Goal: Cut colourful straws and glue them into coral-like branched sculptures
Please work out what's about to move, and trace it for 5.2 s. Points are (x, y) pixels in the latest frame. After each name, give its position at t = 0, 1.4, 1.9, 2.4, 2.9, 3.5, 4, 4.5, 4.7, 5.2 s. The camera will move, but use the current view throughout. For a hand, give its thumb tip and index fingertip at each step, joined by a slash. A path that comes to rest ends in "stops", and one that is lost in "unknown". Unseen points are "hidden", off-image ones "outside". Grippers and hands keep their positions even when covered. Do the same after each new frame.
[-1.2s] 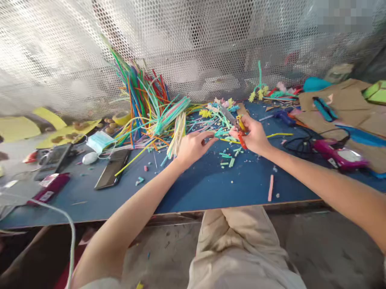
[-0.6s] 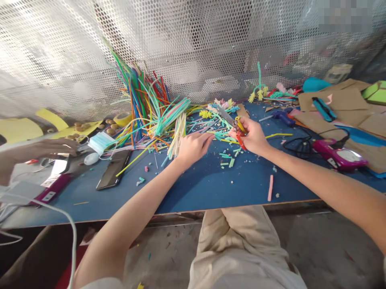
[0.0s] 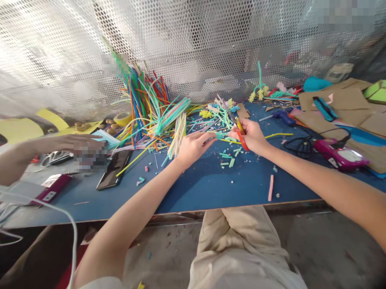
red and yellow handled scissors: (239, 129) (239, 128) (238, 127) (237, 127) (238, 128) (238, 127) (239, 127) (251, 115) (259, 110) (248, 119)
white smartphone: (81, 163) (81, 163) (112, 139) (131, 124) (145, 113) (156, 123) (158, 119) (158, 154) (158, 170) (148, 172)
left hand: (216, 141)/(215, 138) (139, 103)/(130, 108) unknown
right hand: (227, 137)/(235, 132) (228, 136)/(235, 131) (228, 136)/(236, 130) (228, 135)/(236, 130) (228, 135)/(236, 130) (228, 135)/(236, 130) (228, 135)/(236, 130) (238, 121)/(246, 120) (242, 115)/(252, 116) (234, 126)/(243, 125)

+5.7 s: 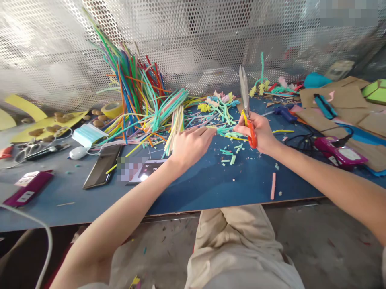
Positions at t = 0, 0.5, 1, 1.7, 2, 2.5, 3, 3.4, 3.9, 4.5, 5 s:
red and yellow handled scissors: (249, 119) (255, 113) (264, 108) (265, 109) (265, 108) (266, 107) (264, 108) (263, 108) (260, 110) (251, 116) (248, 116)
white smartphone: (142, 171) (142, 171) (151, 172) (150, 177) (151, 178) (147, 173) (145, 166) (141, 165) stops
left hand: (211, 135)/(213, 135) (194, 136)/(191, 117) (150, 181)/(168, 159) (159, 180)/(167, 160) (164, 179)/(167, 161) (163, 167)/(153, 159) (161, 152)/(142, 159) (154, 128)/(135, 130) (205, 109)/(203, 108) (218, 131)/(216, 129) (214, 130)/(214, 130)
right hand: (233, 130)/(242, 126) (239, 121)/(248, 120) (248, 115)/(256, 113) (250, 114)/(257, 113) (249, 115)/(257, 113) (250, 115)/(257, 112) (249, 115)/(256, 113) (247, 115)/(254, 114) (244, 117)/(253, 116) (236, 126)/(244, 124) (235, 125)/(243, 121)

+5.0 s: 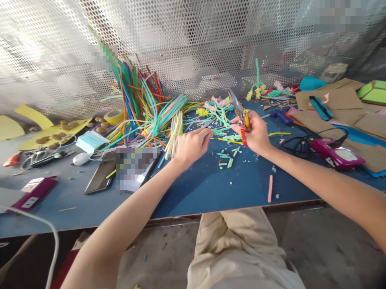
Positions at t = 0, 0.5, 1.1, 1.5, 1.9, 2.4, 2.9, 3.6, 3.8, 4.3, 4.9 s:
red and yellow handled scissors: (242, 120) (233, 132) (232, 132) (233, 131) (236, 128) (236, 129) (234, 130) (235, 130) (235, 130) (239, 128) (240, 128)
left hand: (211, 134)/(211, 134) (215, 136)/(214, 137) (216, 138)/(214, 138) (216, 138)/(217, 136) (214, 136)/(214, 134) (214, 136)/(216, 133) (215, 138)/(215, 136) (217, 140)/(219, 136) stops
right hand: (230, 129)/(238, 125) (221, 140)/(234, 134) (224, 138)/(235, 134) (224, 138)/(234, 133) (226, 135)/(236, 130) (226, 136)/(236, 130) (224, 139)/(235, 133) (226, 139)/(235, 132) (226, 139)/(235, 132) (226, 136)/(235, 131) (227, 135)/(233, 129)

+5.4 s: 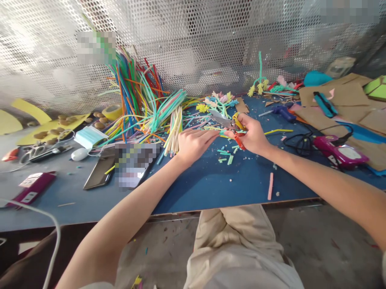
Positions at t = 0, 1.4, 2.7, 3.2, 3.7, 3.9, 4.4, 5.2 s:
red and yellow handled scissors: (235, 126) (237, 125) (263, 127) stops
blue hot glue gun: (283, 112) (283, 112) hidden hidden (288, 79) (270, 92) (261, 112) (254, 121)
mint green branched straw sculpture: (225, 134) (226, 135) (232, 135) (233, 136) (233, 136) (232, 136) (232, 136) (230, 140)
right hand: (224, 138)/(234, 129) (224, 135)/(234, 129) (259, 119)/(266, 119) unknown

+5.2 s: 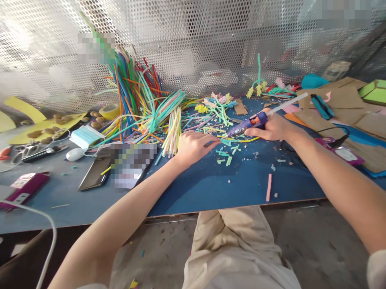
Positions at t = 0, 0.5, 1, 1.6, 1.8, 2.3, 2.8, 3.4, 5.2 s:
blue hot glue gun: (253, 122) (254, 122) (253, 122) (275, 119) stops
right hand: (244, 136)/(255, 134) (244, 135)/(253, 136) (244, 136)/(256, 135) (271, 116)/(276, 109) (241, 132)/(240, 133) (237, 125)/(236, 127) (226, 137)/(227, 133) (227, 137)/(228, 131) (260, 127)/(259, 125)

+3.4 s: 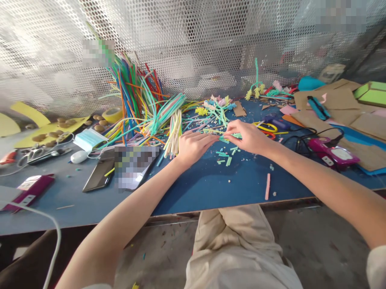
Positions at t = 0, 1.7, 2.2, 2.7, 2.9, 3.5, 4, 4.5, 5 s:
red and yellow handled scissors: (264, 128) (253, 129) (253, 123) (255, 122) (255, 122) (250, 130) (248, 133) (246, 133) (243, 134)
mint green branched straw sculpture: (227, 138) (229, 135) (227, 134) (219, 125) (220, 126) (226, 133) (228, 135) (228, 132) (228, 135)
left hand: (217, 142)/(218, 140) (217, 138)/(215, 137) (214, 135)/(213, 134) (210, 131)/(208, 131) (211, 133)/(209, 133) (216, 135)/(213, 137) stops
right hand: (226, 138)/(227, 133) (259, 128)/(258, 126) (257, 129)/(263, 126) unknown

